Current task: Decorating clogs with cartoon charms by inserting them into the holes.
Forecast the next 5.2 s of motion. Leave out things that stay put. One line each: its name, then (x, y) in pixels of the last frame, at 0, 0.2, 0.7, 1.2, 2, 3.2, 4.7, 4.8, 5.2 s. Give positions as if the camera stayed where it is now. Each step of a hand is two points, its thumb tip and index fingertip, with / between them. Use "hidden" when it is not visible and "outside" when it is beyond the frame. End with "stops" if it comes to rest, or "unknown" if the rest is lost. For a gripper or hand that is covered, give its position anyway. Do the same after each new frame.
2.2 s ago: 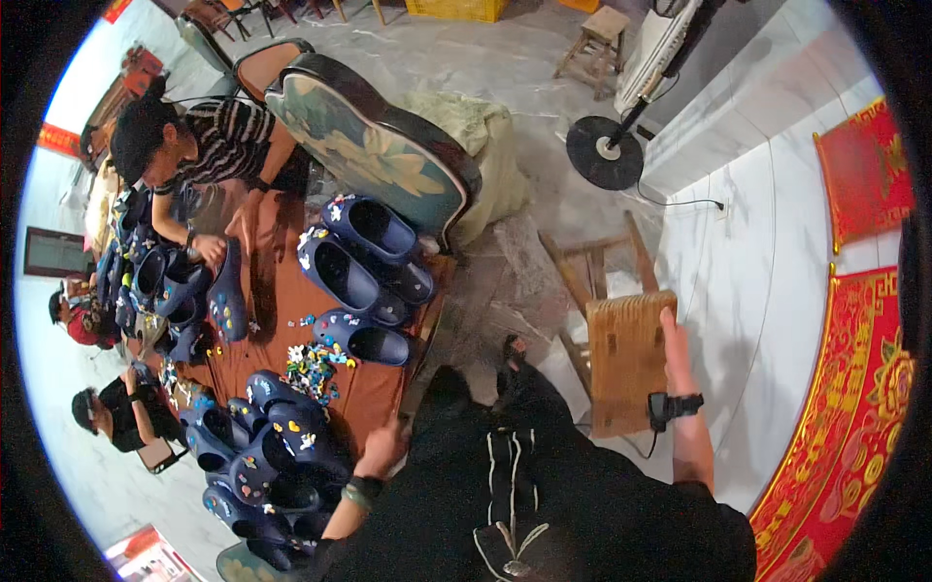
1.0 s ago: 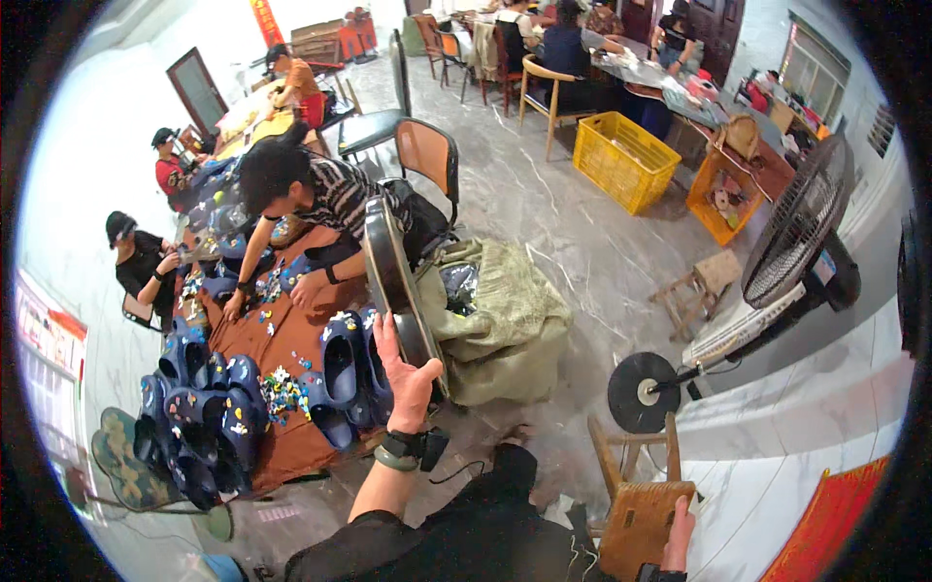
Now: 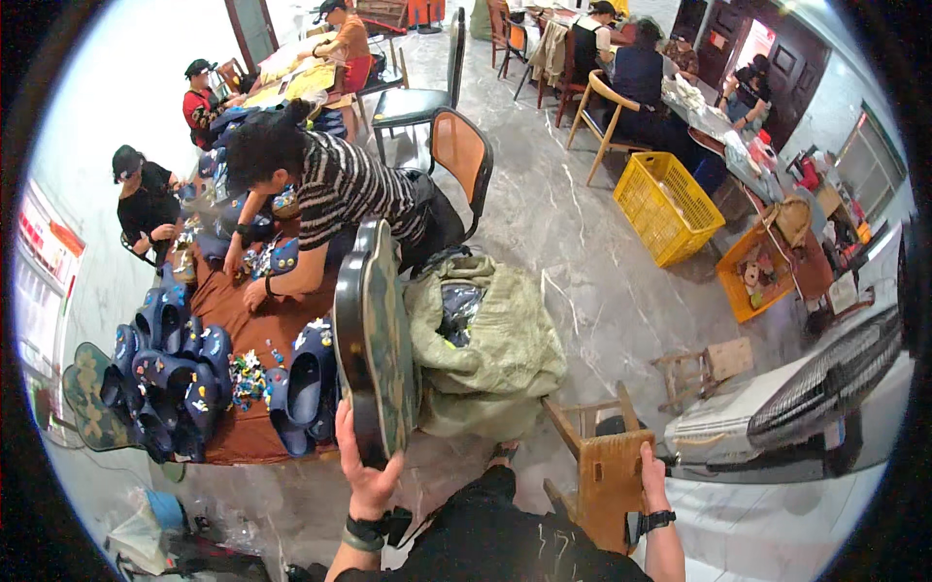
small wooden stool: (604, 469) (623, 435) (659, 348) (668, 290) (674, 218) (548, 61) (480, 10) stops
left hand: (397, 452)/(353, 412) (394, 446)/(348, 409) (391, 425)/(341, 401) (348, 425)/(300, 427) (446, 454)/(422, 470) (495, 182)/(488, 193) (470, 39)/(473, 45) stops
right hand: (643, 446)/(634, 463) (655, 395)/(655, 416) (668, 282)/(683, 306) (670, 249)/(679, 273) (673, 202)/(680, 221) (548, 70)/(556, 82) (479, 30)/(482, 39) (479, 30)/(482, 39) (513, 38)/(514, 40)

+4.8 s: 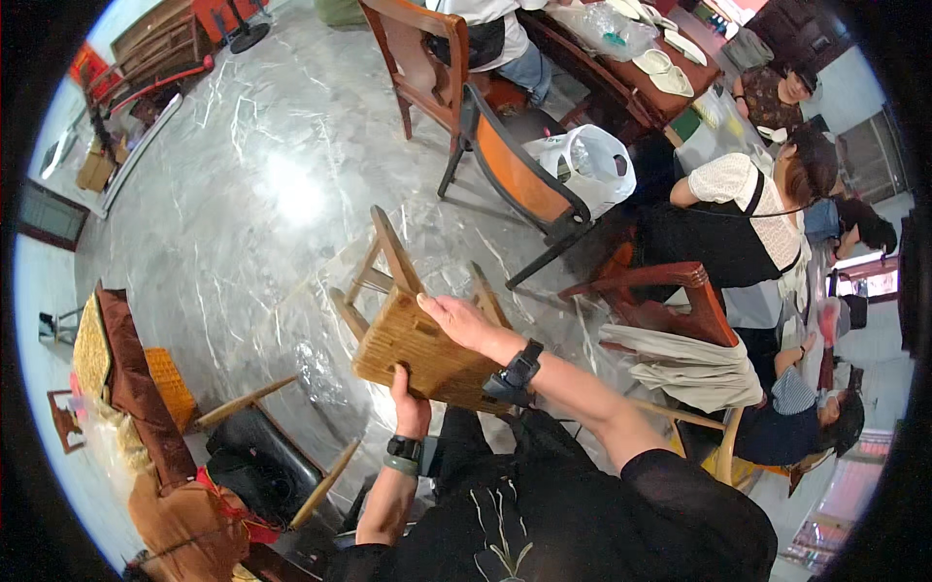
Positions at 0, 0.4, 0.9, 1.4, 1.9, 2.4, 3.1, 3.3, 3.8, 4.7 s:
small wooden stool: (422, 335) (412, 290) (436, 278) (413, 276) (402, 274) (420, 228) stops
white plastic bag with green logo: (585, 169) (585, 169) (585, 169) (585, 169) (567, 165) (581, 130) (603, 106) (617, 97) (522, 74) (373, 196)
left hand: (401, 366)/(410, 350) (373, 291)/(379, 289) (368, 270)/(373, 275) (349, 262)/(355, 268) (336, 254)/(346, 259) (411, 251)/(402, 246) (538, 189)/(516, 190) (537, 195)/(517, 185) (511, 176)/(485, 148) (349, 219)/(348, 218)
right hand: (422, 302)/(438, 314) (551, 275)/(552, 267) (584, 264)/(586, 262) (578, 270)/(576, 268) (579, 250)/(603, 245) (600, 199)/(596, 205) (613, 161)/(601, 170) (621, 132)/(608, 143) (568, 100)/(544, 69) (443, 277)/(450, 258)

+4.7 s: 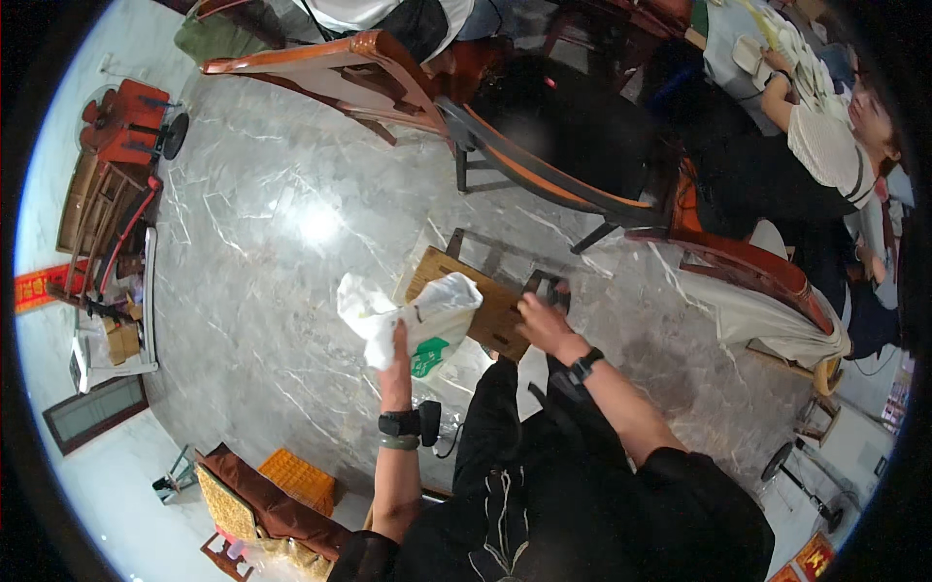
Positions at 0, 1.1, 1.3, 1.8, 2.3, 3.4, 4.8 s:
white plastic bag with green logo: (415, 317) (421, 308) (404, 325) (382, 331) (387, 326) (333, 338) (273, 327)
left hand: (399, 330)/(397, 323) (411, 327)/(407, 318) (394, 353)/(394, 343) (376, 362)/(380, 355) (380, 354)/(384, 346) (318, 360)/(314, 342) (265, 348)/(265, 340)
right hand: (522, 325)/(520, 301) (600, 205)/(581, 196) (592, 189)/(581, 178) (550, 222)/(566, 202) (595, 216)/(588, 196) (564, 306)/(569, 300) (467, 301)/(483, 285)

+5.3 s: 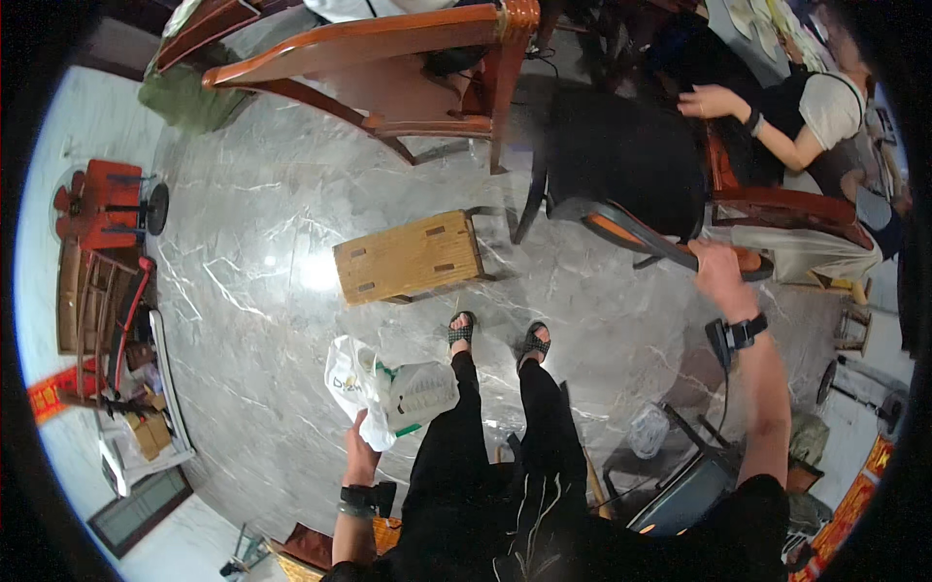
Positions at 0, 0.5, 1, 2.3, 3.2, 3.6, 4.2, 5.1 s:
small wooden stool: (411, 258) (411, 258) (411, 258) (419, 207) (571, 197) (606, 216) (617, 68) (617, 68)
white plastic bag with green logo: (387, 390) (362, 370) (311, 356) (354, 363) (364, 360) (362, 352) (416, 304) (709, 84)
black chair with orange mesh back: (633, 189) (644, 312) (642, 351) stops
left hand: (385, 425)/(375, 409) (346, 400)/(347, 385) (287, 385)/(279, 375) (341, 393)/(328, 374) (357, 389)/(353, 379) (357, 380)/(353, 371) (411, 338)/(407, 318) (713, 42)/(733, 38)
right hand: (701, 267)/(692, 250) (697, 440)/(698, 417) (463, 276)/(483, 264) (455, 226)/(452, 207) (648, 172)/(643, 160) (683, 204)/(680, 207) (689, 199)/(687, 206) (596, 322)/(598, 318)

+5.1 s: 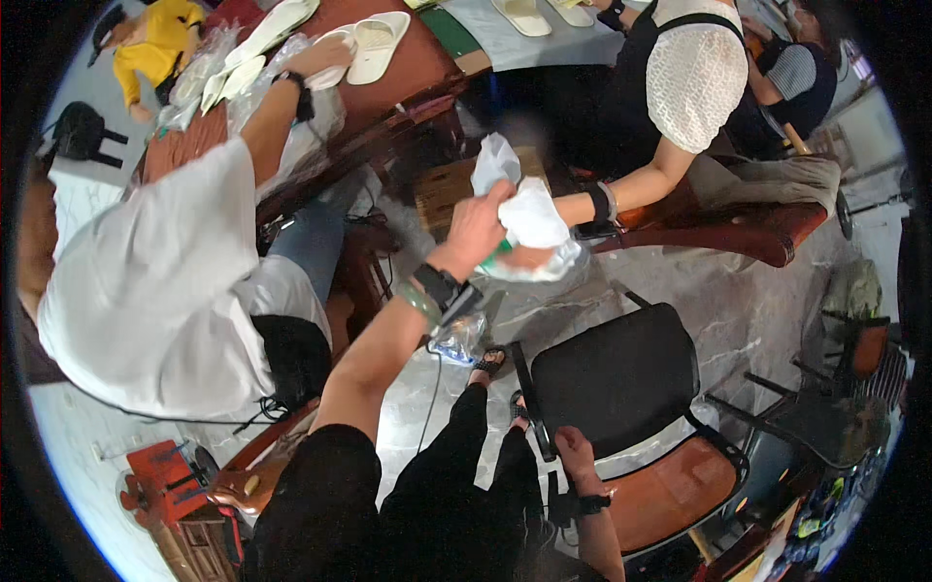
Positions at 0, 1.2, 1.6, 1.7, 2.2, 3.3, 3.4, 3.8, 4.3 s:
white plastic bag with green logo: (524, 226) (502, 172) stops
black chair with orange mesh back: (633, 422) (626, 421) (631, 425) (627, 417) (627, 419) (623, 451) (624, 451) (668, 445) (783, 385)
left hand: (494, 213)/(507, 188) (575, 450)/(595, 433) (542, 301)/(545, 278) (535, 316)/(532, 290) (576, 524)/(581, 504) (520, 501)/(524, 498) (506, 494)/(512, 496) (531, 492)/(537, 482) (702, 442)/(704, 433)
right hand: (553, 438)/(557, 431) (642, 535)/(668, 528) (645, 544)/(667, 536) (648, 538)/(672, 532) (693, 490)/(704, 479) (691, 486)/(682, 482) (676, 483)/(671, 476) (712, 465)/(719, 455) (846, 384)/(849, 386)

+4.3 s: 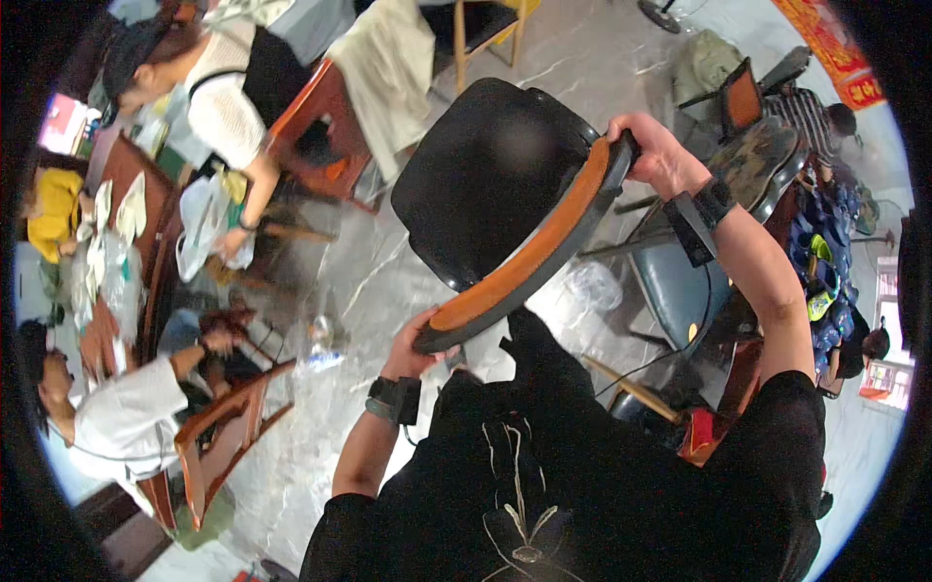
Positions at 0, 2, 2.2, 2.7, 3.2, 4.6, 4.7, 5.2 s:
black chair with orange mesh back: (502, 204) outside outside outside outside outside outside (739, 14)
left hand: (427, 318)/(442, 308) outside outside outside outside outside outside outside
right hand: (604, 136)/(609, 134) outside outside outside outside (757, 17)/(757, 14) (754, 25)/(754, 22) (761, 35)/(762, 32)

